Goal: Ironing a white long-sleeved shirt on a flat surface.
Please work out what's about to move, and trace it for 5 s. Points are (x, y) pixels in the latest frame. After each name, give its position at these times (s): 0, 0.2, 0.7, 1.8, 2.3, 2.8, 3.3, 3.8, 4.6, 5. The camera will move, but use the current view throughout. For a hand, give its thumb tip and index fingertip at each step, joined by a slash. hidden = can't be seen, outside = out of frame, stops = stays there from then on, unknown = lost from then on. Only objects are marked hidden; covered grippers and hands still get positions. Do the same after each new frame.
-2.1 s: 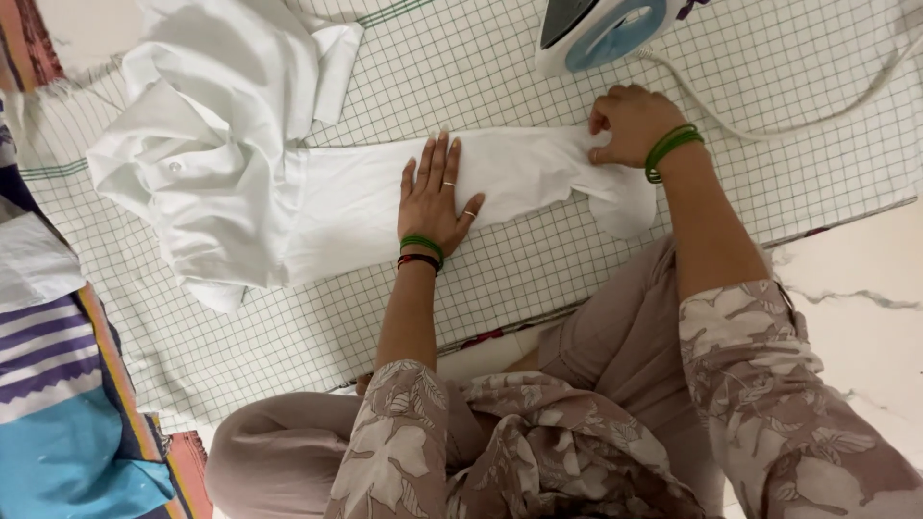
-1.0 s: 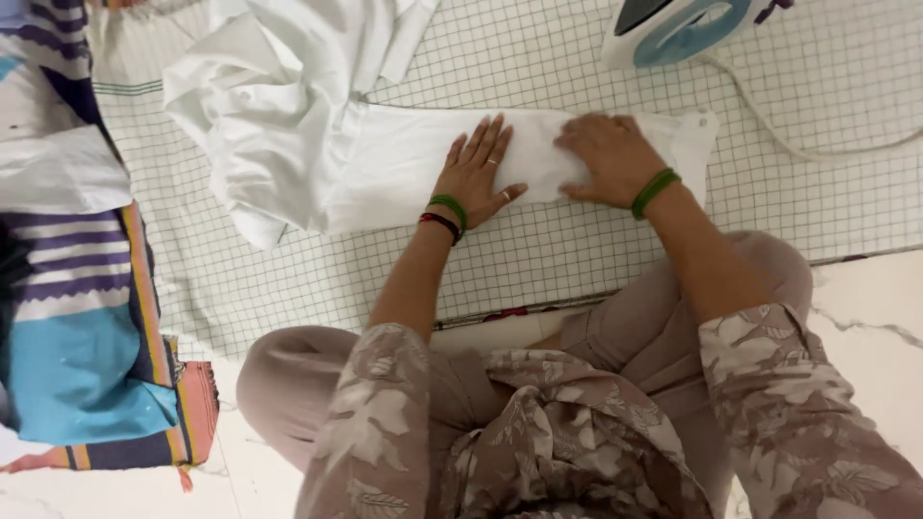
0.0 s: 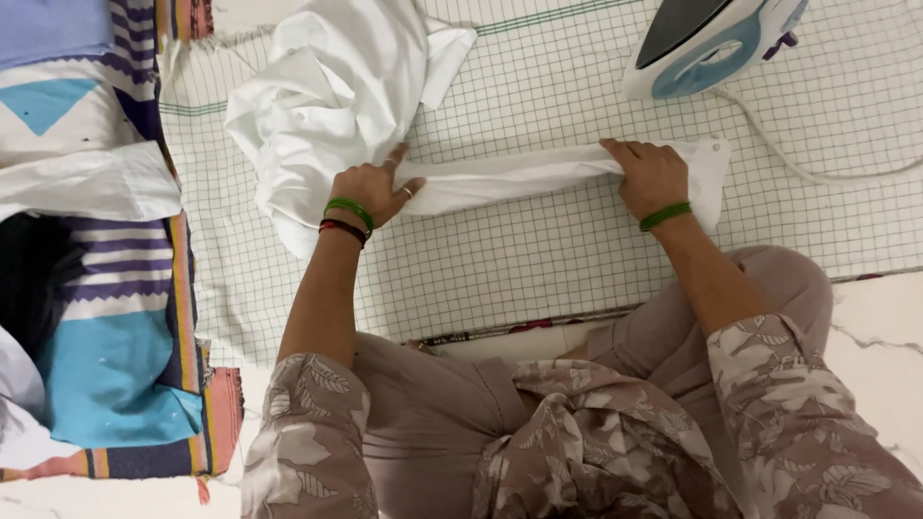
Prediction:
white long-sleeved shirt: (387, 141) (385, 124) (310, 111) (364, 130) (393, 124) (387, 130) (371, 105) (390, 119) (384, 125) (384, 116)
left hand: (414, 179)/(398, 141) (428, 143)/(424, 118) (259, 116)/(255, 122) (411, 102)/(426, 67) (435, 168)/(440, 158) (404, 192)/(397, 174) (328, 105)/(352, 25) (400, 177)/(387, 166) (401, 170)/(404, 160) (395, 146)/(401, 148)
right hand: (629, 173)/(605, 143) (631, 163)/(613, 144) (576, 175)/(549, 161) (668, 144)/(672, 125) (676, 150)/(664, 148) (609, 192)/(622, 165) (541, 187)/(534, 159) (520, 177)/(519, 148) (383, 95)/(381, 77) (369, 82)/(376, 70)

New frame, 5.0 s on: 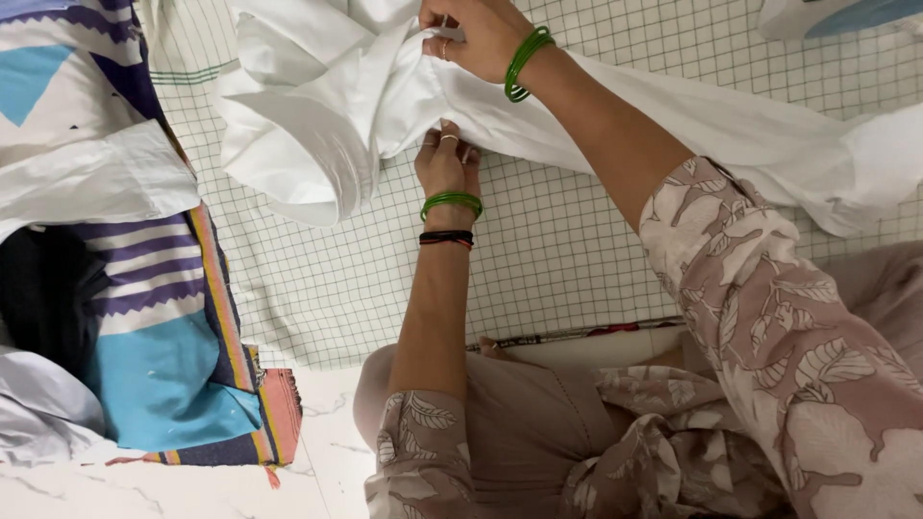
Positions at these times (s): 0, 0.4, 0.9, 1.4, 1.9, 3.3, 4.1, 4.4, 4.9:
white long-sleeved shirt: (437, 89) (437, 88) (444, 90) (451, 94) (453, 99) (452, 90) (457, 79) (459, 86) (449, 85)
left hand: (448, 124)/(454, 124) (437, 146)/(434, 153) (455, 154)/(445, 149) (456, 161)/(441, 137) (462, 171)/(446, 140) (475, 132)/(476, 131) (461, 139)/(441, 117) (464, 153)/(440, 129) (456, 141)/(460, 125)

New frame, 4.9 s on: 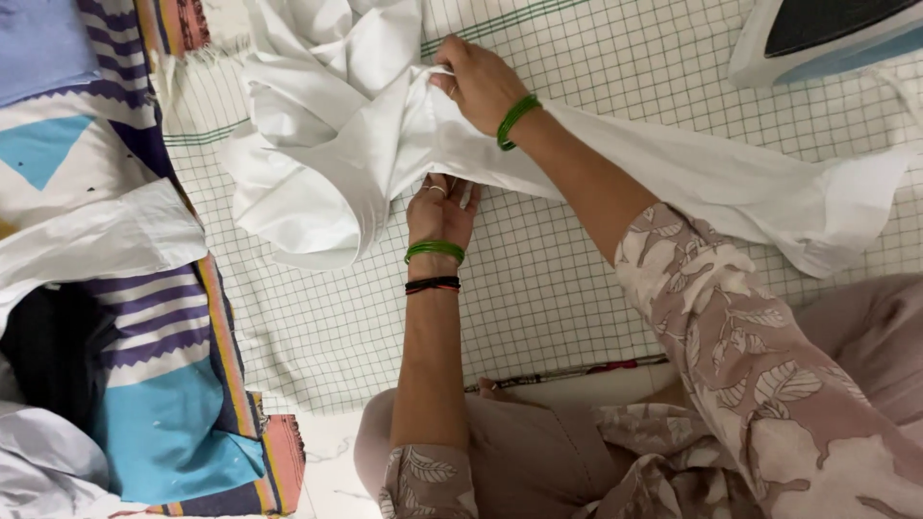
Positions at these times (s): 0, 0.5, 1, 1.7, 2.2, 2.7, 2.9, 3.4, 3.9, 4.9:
white long-sleeved shirt: (436, 130) (423, 134) (421, 140) (440, 124) (433, 151) (442, 152) (450, 156) (454, 154) (458, 164) (456, 164)
left hand: (445, 179)/(447, 165) (447, 160)/(459, 158) (460, 157)/(466, 165) (450, 181)/(419, 177) (426, 198)/(383, 183) (430, 198)/(390, 182) (471, 202)/(462, 184) (480, 218)/(491, 195) (516, 239)/(539, 214) (440, 236)/(453, 203)
right hand: (433, 84)/(446, 67) (413, 98)/(431, 89) (420, 102)/(425, 93) (482, 73)/(503, 41) (613, 109)/(625, 103) (600, 231)/(601, 220) (647, 231)/(644, 218) (704, 223)/(689, 218) (661, 244)/(645, 233) (645, 250)/(628, 235)

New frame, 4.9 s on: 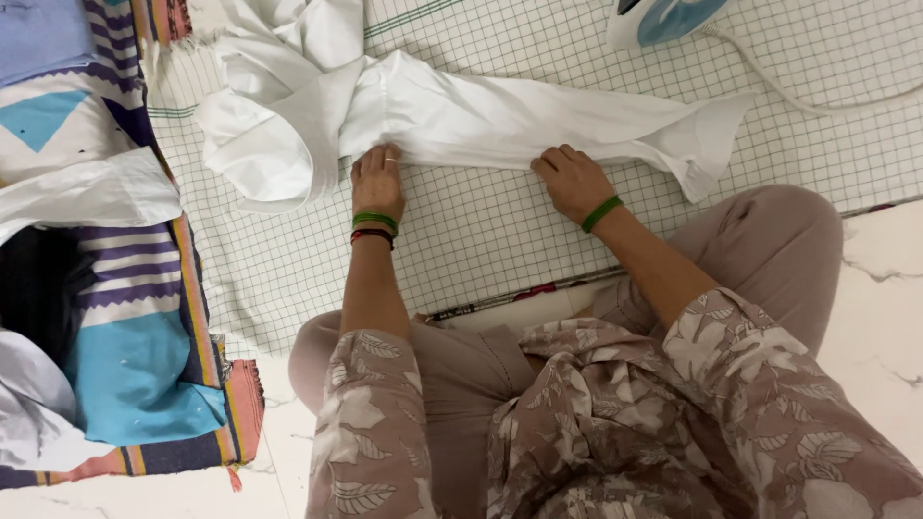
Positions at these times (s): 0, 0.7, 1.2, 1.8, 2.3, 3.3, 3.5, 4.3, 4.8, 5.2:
white long-sleeved shirt: (392, 110) (391, 116) (394, 118) (390, 115) (392, 114) (377, 124) (379, 124) stops
left hand: (386, 180)/(396, 151) (382, 180)/(393, 165) (412, 182)/(420, 165) (466, 183)/(436, 142) (487, 193)/(451, 146) (511, 205)/(507, 165) (512, 206)/(508, 167) (517, 209)/(514, 170) (509, 196)/(509, 160) (489, 176)/(483, 138)
right hand: (553, 179)/(538, 166) (555, 184)/(541, 170) (553, 177)/(541, 170) (549, 178)/(536, 172) (547, 177)/(526, 172) (512, 83)/(518, 86) (520, 64)/(522, 65) (502, 70)/(509, 63) (517, 145)/(519, 103) (504, 155)/(500, 112)

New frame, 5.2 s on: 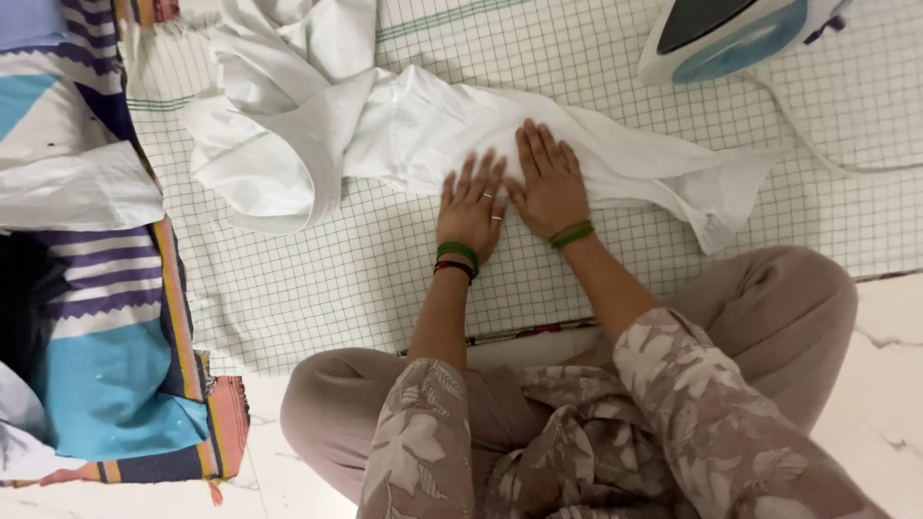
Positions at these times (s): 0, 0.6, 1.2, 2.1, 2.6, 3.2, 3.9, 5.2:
white long-sleeved shirt: (395, 130) (399, 132) (390, 127) (383, 118) (386, 123) (381, 117) (396, 119) (393, 116)
left hand: (503, 196)/(500, 156) (486, 162)/(472, 130) (487, 146)/(453, 109) (489, 151)/(457, 110) (499, 155)/(465, 103) (492, 156)/(456, 111) (491, 145)/(481, 100) (486, 116)/(477, 74)
right hand: (521, 175)/(520, 130) (505, 179)/(521, 129) (461, 87)/(462, 74) (375, 62)/(381, 54) (380, 46)/(385, 17) (418, 62)/(412, 35) (494, 126)/(500, 82) (500, 125)/(501, 82)

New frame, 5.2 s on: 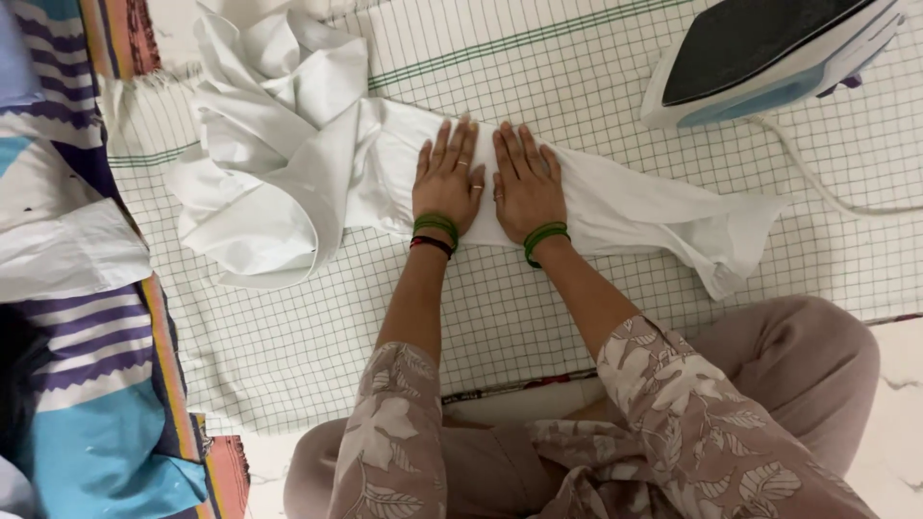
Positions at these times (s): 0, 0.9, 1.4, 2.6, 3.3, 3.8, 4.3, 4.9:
left hand: (482, 165)/(473, 123) (468, 173)/(443, 147) (473, 172)/(439, 140) (456, 155)/(431, 115) (472, 164)/(436, 128) (503, 182)/(463, 151) (576, 202)/(528, 158) (614, 221)/(563, 166)
right hand: (496, 175)/(497, 132) (460, 143)/(460, 119) (447, 132)/(456, 120) (462, 172)/(455, 133) (475, 167)/(477, 124) (525, 206)/(534, 161) (616, 237)/(613, 206) (715, 243)/(680, 225)

